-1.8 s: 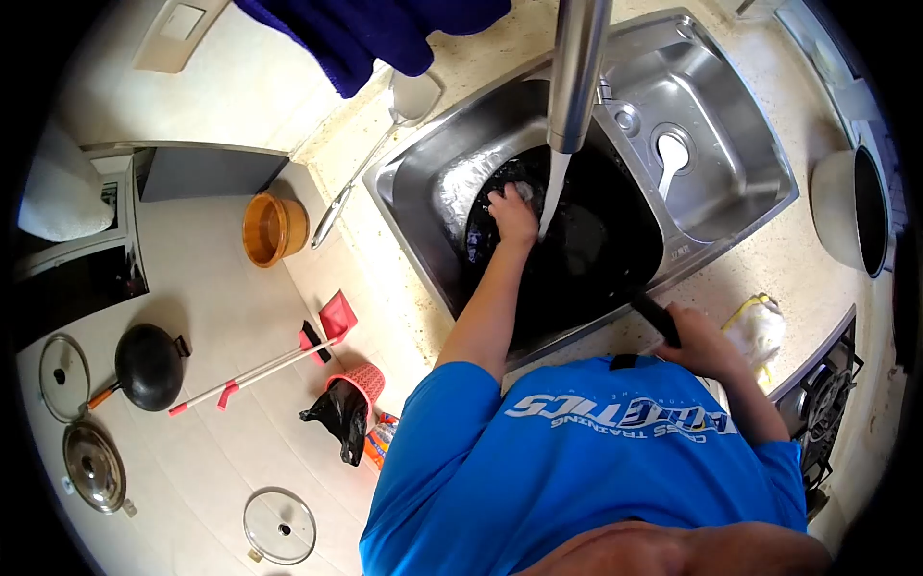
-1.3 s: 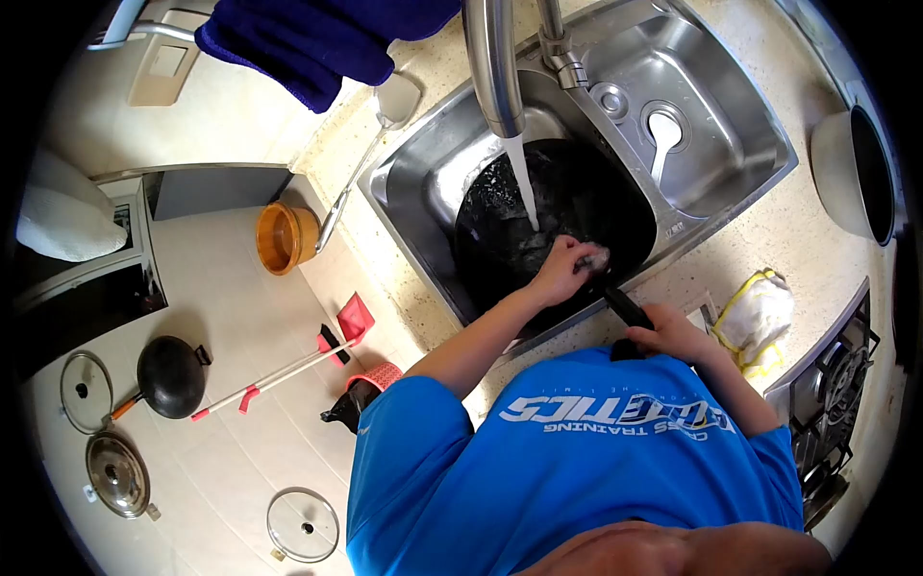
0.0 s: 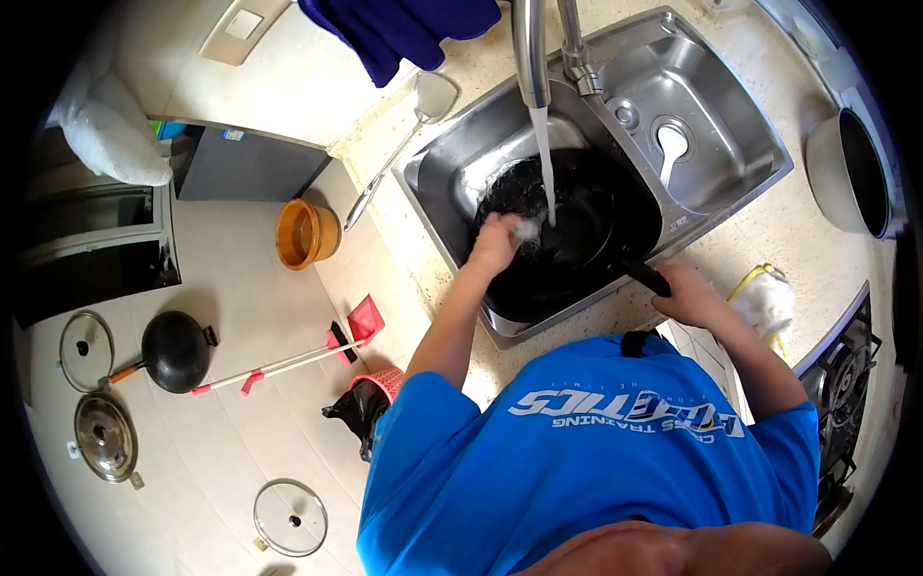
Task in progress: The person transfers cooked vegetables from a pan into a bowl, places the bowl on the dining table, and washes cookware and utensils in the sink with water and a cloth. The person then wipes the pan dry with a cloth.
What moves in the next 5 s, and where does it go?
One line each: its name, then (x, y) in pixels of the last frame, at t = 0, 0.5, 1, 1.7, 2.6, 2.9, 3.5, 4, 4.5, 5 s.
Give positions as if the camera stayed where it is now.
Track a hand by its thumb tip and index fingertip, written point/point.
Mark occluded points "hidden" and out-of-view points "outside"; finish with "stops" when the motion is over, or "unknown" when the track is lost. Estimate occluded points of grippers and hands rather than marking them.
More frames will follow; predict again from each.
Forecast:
black wok with handle: (565, 235) (529, 224) (554, 177) (522, 174) (554, 185) (570, 220) (574, 233) (567, 209) stops
grey scrubbing rag: (525, 230) (527, 217) (500, 125) (586, 205) (514, 258) stops
white cloth with yellow trim: (763, 305) (763, 305) (763, 305) (763, 305) (763, 305) (763, 305) (619, 202) (593, 160) (588, 170) (497, 229)
left hand: (518, 238)/(521, 221) (517, 251)/(503, 220) (497, 132)/(502, 125) (574, 237)/(573, 209) (465, 246)/(450, 237) (737, 287)/(753, 282) (596, 209)/(592, 192) (611, 189)/(600, 163) (601, 195)/(601, 172) (511, 255)/(512, 240)
right hand: (657, 299)/(659, 287) (650, 312)/(654, 306) (647, 308)/(656, 308) (628, 312)/(637, 310) (648, 290)/(651, 289) (615, 309)/(612, 300) (622, 308)/(630, 309) (611, 311)/(616, 308) stops

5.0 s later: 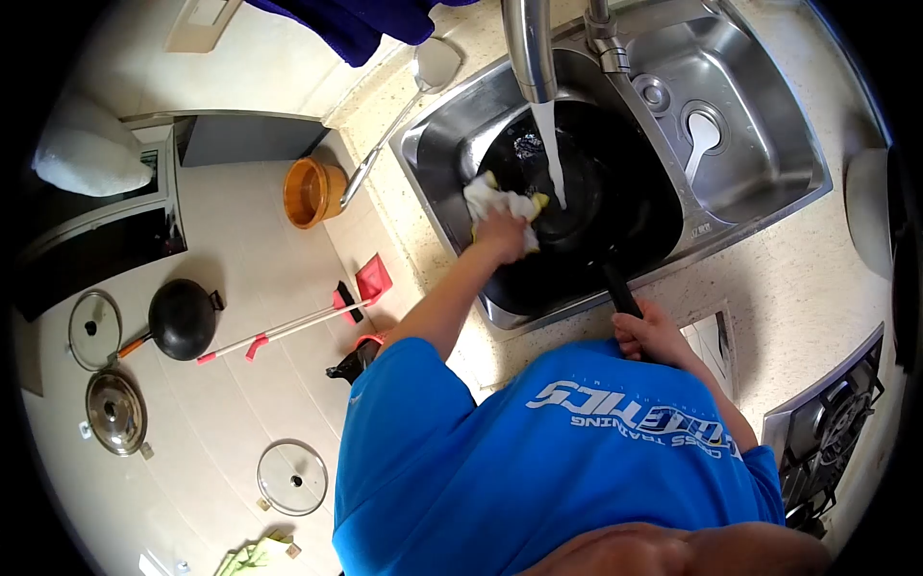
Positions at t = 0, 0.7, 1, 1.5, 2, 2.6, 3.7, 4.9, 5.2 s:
black wok with handle: (577, 209) (572, 207) (572, 205) (577, 202) (568, 205) (523, 208) (532, 216) (575, 204) (575, 217)
white cloth with yellow trim: (502, 209) (561, 132) (578, 151) (502, 152) (581, 237) (494, 221) (505, 221) (538, 145) (552, 147)
left hand: (516, 236)/(519, 220) (579, 160)/(587, 132) (603, 180)/(605, 159) (537, 171)/(538, 149) (588, 241)/(596, 229) (510, 291)/(503, 274) (520, 237)/(509, 224) (554, 169)/(551, 140) (587, 167)/(598, 138)
right hand: (616, 319)/(621, 315) (609, 316)/(614, 318) (606, 313)/(609, 306) (614, 312)/(617, 307) (647, 282)/(657, 262) (644, 298)/(652, 287) (597, 297)/(615, 311) (603, 330)/(614, 330) (606, 333)/(617, 334)

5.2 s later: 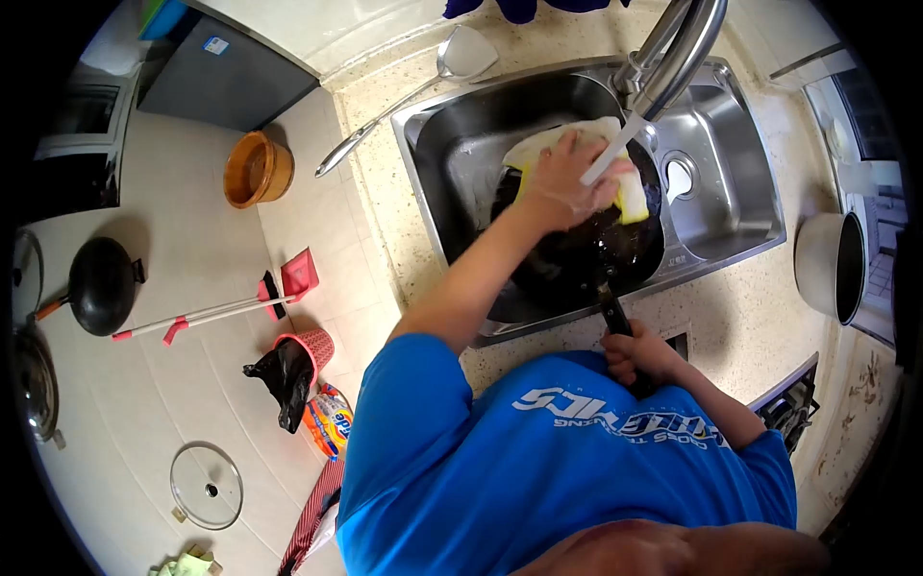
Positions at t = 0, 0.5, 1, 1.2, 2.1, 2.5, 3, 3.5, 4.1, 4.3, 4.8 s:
black wok with handle: (584, 230) (570, 220) (575, 200) (589, 190) (524, 196) (558, 210) (569, 241) (569, 241) (571, 237) (571, 234) (568, 228)
white cloth with yellow trim: (577, 161) (510, 149) (505, 224) (548, 211) (450, 192) (488, 275) (512, 240) (559, 214) stops
left hand: (609, 187)/(625, 164) (497, 154)/(510, 162) (523, 240)/(507, 224) (585, 253)/(579, 217) (466, 192)/(488, 188) (460, 240)/(475, 233) (528, 230)/(536, 239) (605, 150)/(598, 118) (641, 118)/(628, 51) (637, 118)/(624, 62) (370, 149)/(353, 141)
right hand: (603, 342)/(612, 343) (613, 327)/(625, 337) (584, 332)/(602, 341) (586, 336)/(599, 338) (618, 337)/(621, 333) (673, 346)/(677, 330) (672, 352)/(676, 337) (661, 325)/(663, 311) (644, 329)/(647, 332) (639, 331)/(644, 335) (636, 337)/(642, 339)

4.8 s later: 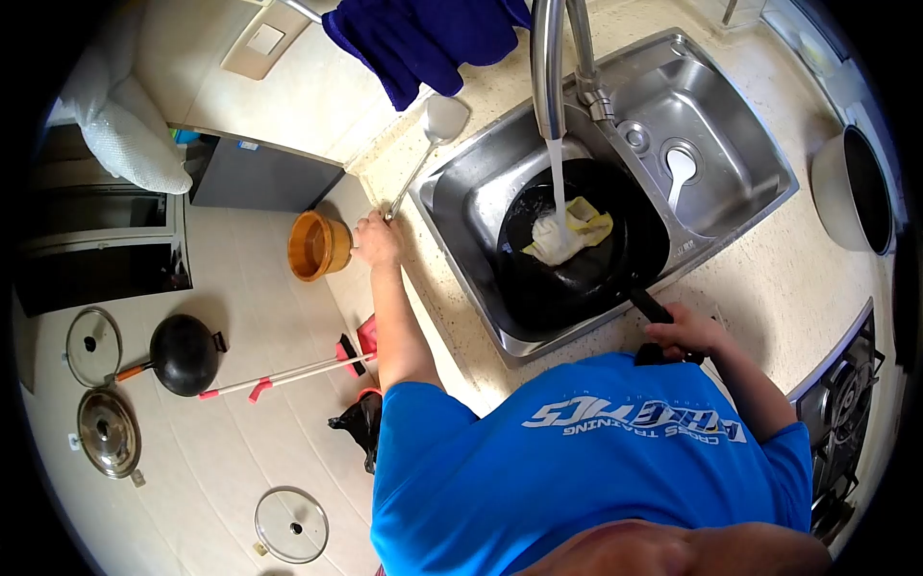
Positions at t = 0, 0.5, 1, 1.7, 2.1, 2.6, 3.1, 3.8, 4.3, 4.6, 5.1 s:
white cloth with yellow trim: (568, 232) (568, 232) (568, 232) (551, 221) (573, 217) (551, 229) (546, 228) (543, 240) (596, 259) (596, 273) (538, 263)
metal spatula: (418, 167) (491, 241) (579, 230) (590, 263) (591, 271) (596, 290) (608, 275) (584, 288) (574, 259) (578, 235) (603, 253)
left hand: (395, 218)/(381, 214) (496, 300)/(496, 296) (574, 267)/(571, 263) (557, 228)/(559, 215) (586, 222)/(583, 223) (567, 219)/(562, 218) (545, 219)/(551, 220) (552, 220)/(560, 227) (575, 239)/(595, 240) (599, 255)/(603, 265) (539, 256)/(540, 258)
right hand: (648, 331)/(658, 332) (628, 296)/(646, 271) (607, 299)/(600, 300) (606, 288)/(599, 294) (597, 295)/(605, 301) (613, 332)/(625, 334) (625, 320)/(630, 338) (584, 325)/(597, 335) (587, 314)/(597, 323) (595, 302)/(603, 308) (618, 295)/(622, 294)

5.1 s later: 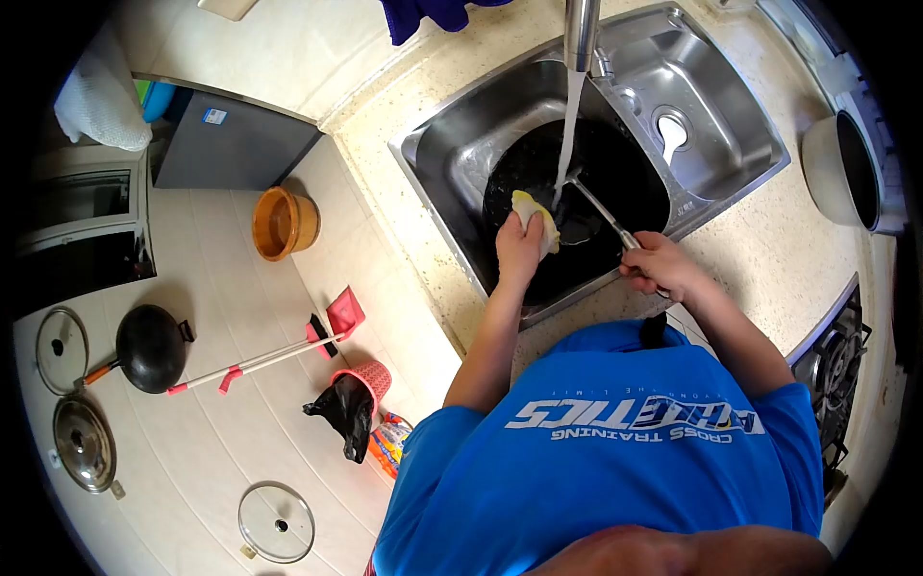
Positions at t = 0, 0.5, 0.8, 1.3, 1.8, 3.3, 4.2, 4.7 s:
white cloth with yellow trim: (535, 220) (549, 185) (544, 201) (557, 179) (583, 206) (529, 199) stops
metal spatula: (601, 212) (600, 236) (609, 227) (596, 242) (594, 243) (616, 156) (714, 35) outside
left hand: (536, 212)/(535, 216) (551, 168)/(553, 170) (537, 199)/(533, 187) (554, 178)/(551, 166) (546, 188)/(567, 182) (620, 172)/(602, 145) (547, 193)/(541, 177) (532, 201)/(527, 190)
right hand: (626, 252)/(628, 252) (637, 308)/(645, 303) (642, 306)/(646, 307) (638, 316)/(645, 312) (604, 284)/(616, 289) (584, 190)/(581, 170) outside unknown

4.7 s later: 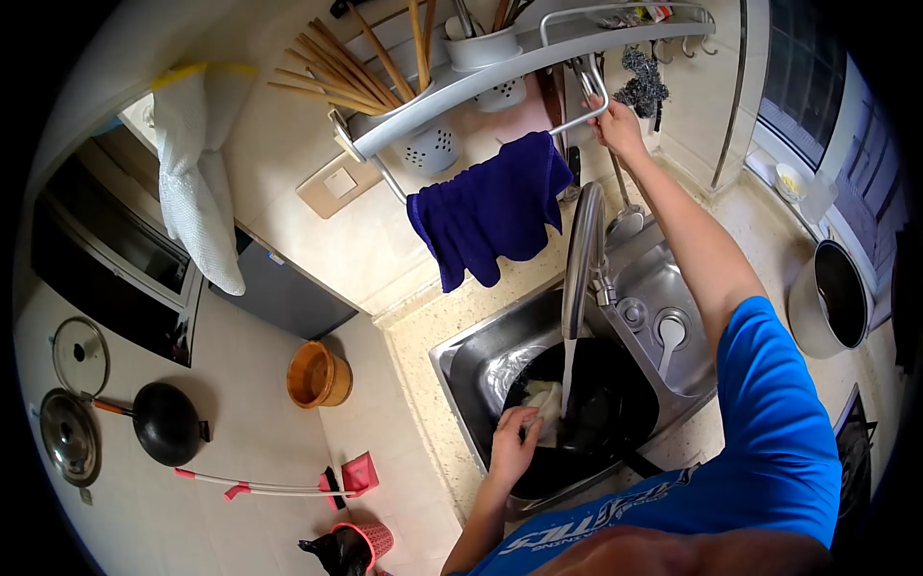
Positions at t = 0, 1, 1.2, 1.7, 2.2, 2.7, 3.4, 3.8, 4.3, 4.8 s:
black wok with handle: (581, 415) (581, 415) (581, 415) (581, 415) (581, 415) (578, 416) (648, 424) (694, 424) (649, 441) (649, 417)
metal spatula: (614, 161) (608, 139) (608, 139) hidden hidden hidden hidden hidden hidden hidden
rice cooker inner pot: (831, 300) (831, 300) (830, 293) (729, 388) (499, 440) (420, 460) (465, 407) (541, 394) stops
left hand: (537, 419)/(535, 411) (553, 432)/(554, 422) (566, 436)/(565, 427) (625, 493)/(619, 427) (461, 505)/(453, 481) (412, 518)/(413, 514) (431, 460)/(442, 458) (507, 428)/(495, 414) (547, 424)/(537, 404) (558, 394)/(553, 381)
right hand: (592, 100)/(583, 110) (825, 300)/(803, 309) (826, 319)/(814, 321) (756, 467)/(746, 462) (656, 466)/(661, 457) (634, 478)/(646, 480) (709, 531)/(723, 537) (739, 538)/(746, 549) (725, 538)/(738, 542) (749, 495)/(759, 503)

